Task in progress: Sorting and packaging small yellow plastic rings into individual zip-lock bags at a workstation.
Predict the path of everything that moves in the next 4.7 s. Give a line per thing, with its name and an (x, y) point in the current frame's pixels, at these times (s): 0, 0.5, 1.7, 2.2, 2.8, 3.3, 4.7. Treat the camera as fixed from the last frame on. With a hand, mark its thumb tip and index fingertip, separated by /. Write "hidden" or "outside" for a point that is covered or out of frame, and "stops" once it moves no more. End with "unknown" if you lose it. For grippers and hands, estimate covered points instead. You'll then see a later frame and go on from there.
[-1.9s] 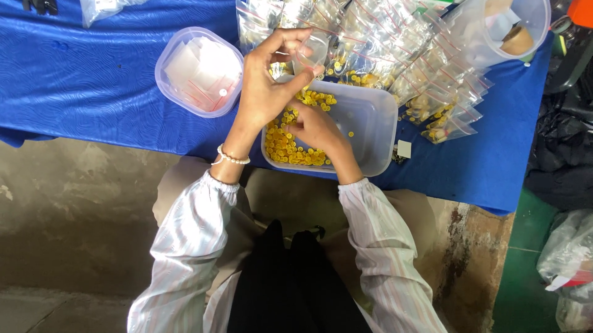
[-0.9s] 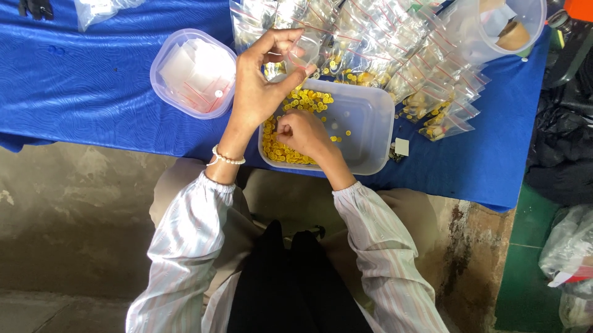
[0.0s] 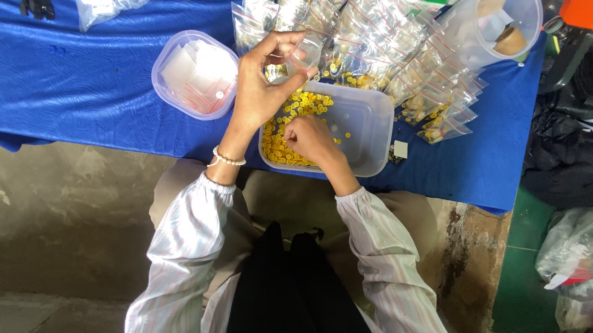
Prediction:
small clear zip-lock bag: (304, 56) (307, 61) (303, 60) (304, 61) (304, 61) (305, 61) (304, 68)
left hand: (312, 68)/(304, 37) (314, 75)/(311, 44) (311, 74)/(305, 45) (312, 75)/(307, 46) (314, 76)/(307, 47) (313, 75)/(308, 48) (306, 83)/(309, 52)
right hand: (288, 139)/(294, 147) (309, 126)/(314, 125) (294, 125)/(293, 126) (289, 134)/(281, 128) (304, 131)/(302, 138) (275, 149)/(274, 141) (312, 122)/(306, 120)

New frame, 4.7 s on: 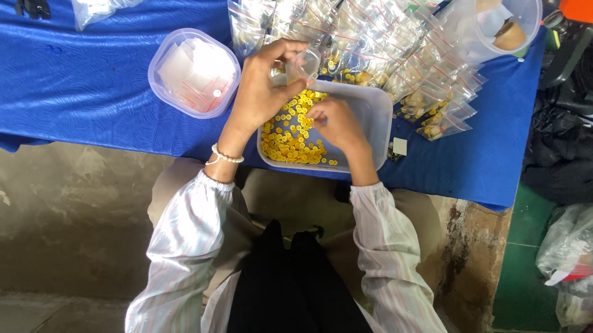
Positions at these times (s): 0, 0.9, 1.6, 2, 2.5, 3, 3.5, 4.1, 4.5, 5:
small clear zip-lock bag: (303, 66) (319, 77) (310, 67) (310, 66) (311, 67) (316, 82) (313, 73) stops
left hand: (305, 81)/(308, 49) (324, 93)/(328, 61) (317, 82)/(319, 51) (318, 81)/(317, 51) (319, 82)/(319, 52) (314, 95)/(326, 68) (312, 89)/(324, 55) (314, 92)/(324, 59) stops
right hand: (312, 120)/(305, 117) (347, 86)/(352, 81) (312, 117)/(313, 108) (318, 116)/(317, 121) (312, 120)/(311, 129) (345, 83)/(345, 79) (326, 128)/(327, 119) (316, 127)/(315, 124) (319, 129)/(317, 125) (322, 121)/(323, 117)

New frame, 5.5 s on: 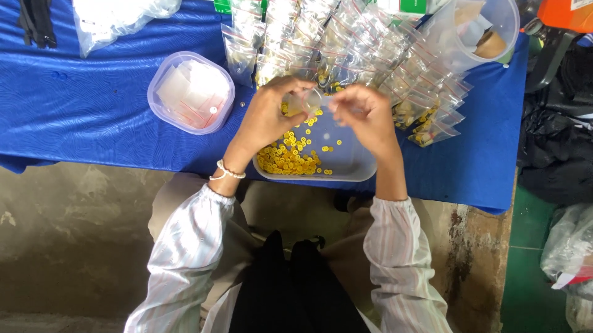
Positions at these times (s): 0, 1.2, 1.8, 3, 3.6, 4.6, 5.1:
left hand: (305, 114)/(315, 86) (303, 113)/(312, 84) (309, 124)/(320, 99) (305, 121)/(317, 92) stops
right hand: (336, 105)/(333, 97) (319, 158)/(316, 158) (336, 117)/(333, 112) (314, 171)/(313, 168) (333, 137)/(332, 133) (333, 150)/(332, 142) (330, 152)/(327, 149)

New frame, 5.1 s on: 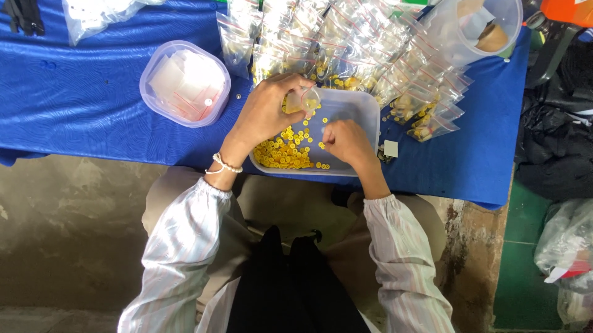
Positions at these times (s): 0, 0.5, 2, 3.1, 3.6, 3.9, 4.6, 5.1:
right hand: (328, 146)/(325, 143) (310, 131)/(306, 131) (330, 110)/(325, 109) (296, 151)/(295, 149) (303, 147)/(297, 146) (302, 147)/(299, 148) (294, 155)/(294, 154) (318, 107)/(323, 100)

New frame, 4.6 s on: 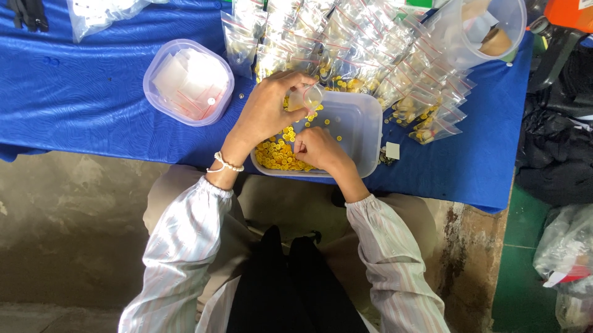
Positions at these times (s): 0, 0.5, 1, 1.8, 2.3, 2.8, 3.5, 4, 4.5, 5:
left hand: (303, 113)/(313, 85) (310, 121)/(319, 96) (307, 98)/(309, 69) (307, 99)/(311, 71) (307, 106)/(311, 82) (305, 115)/(315, 88) (312, 100)/(312, 70) stops
right hand: (296, 155)/(295, 153) (321, 107)/(326, 100) (292, 149)/(298, 152) (294, 146)/(296, 153) (317, 130)/(318, 121) (346, 89)/(351, 79) (291, 161)/(291, 161) (278, 166)/(277, 171) (314, 127)/(312, 136) (287, 135)/(283, 126)

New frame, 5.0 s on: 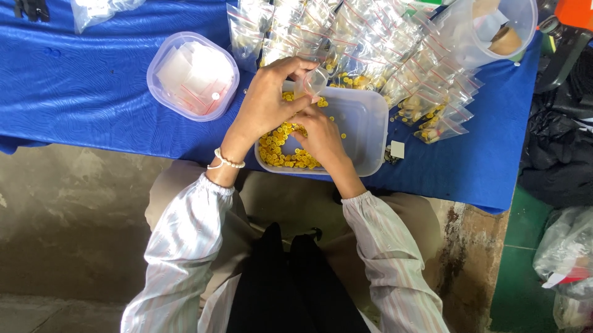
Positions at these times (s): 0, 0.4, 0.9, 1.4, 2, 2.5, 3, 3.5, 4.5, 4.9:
small clear zip-lock bag: (311, 82) (312, 83) (312, 82) (309, 91) (303, 63) (303, 68) stops
left hand: (315, 96)/(318, 67) (314, 96)/(319, 69) (315, 96)/(318, 68) (313, 106)/(317, 84) (306, 77)/(307, 46) (301, 83)/(309, 50) (310, 83)/(310, 53) stops
right hand: (292, 132)/(288, 122) (293, 128)/(294, 135) (288, 139)/(289, 140) (345, 88)/(346, 84) (309, 115)/(304, 110) (316, 119)/(297, 94) (317, 126)/(305, 133) (330, 130)/(325, 143) (326, 132)/(328, 142) (327, 137)/(325, 139)

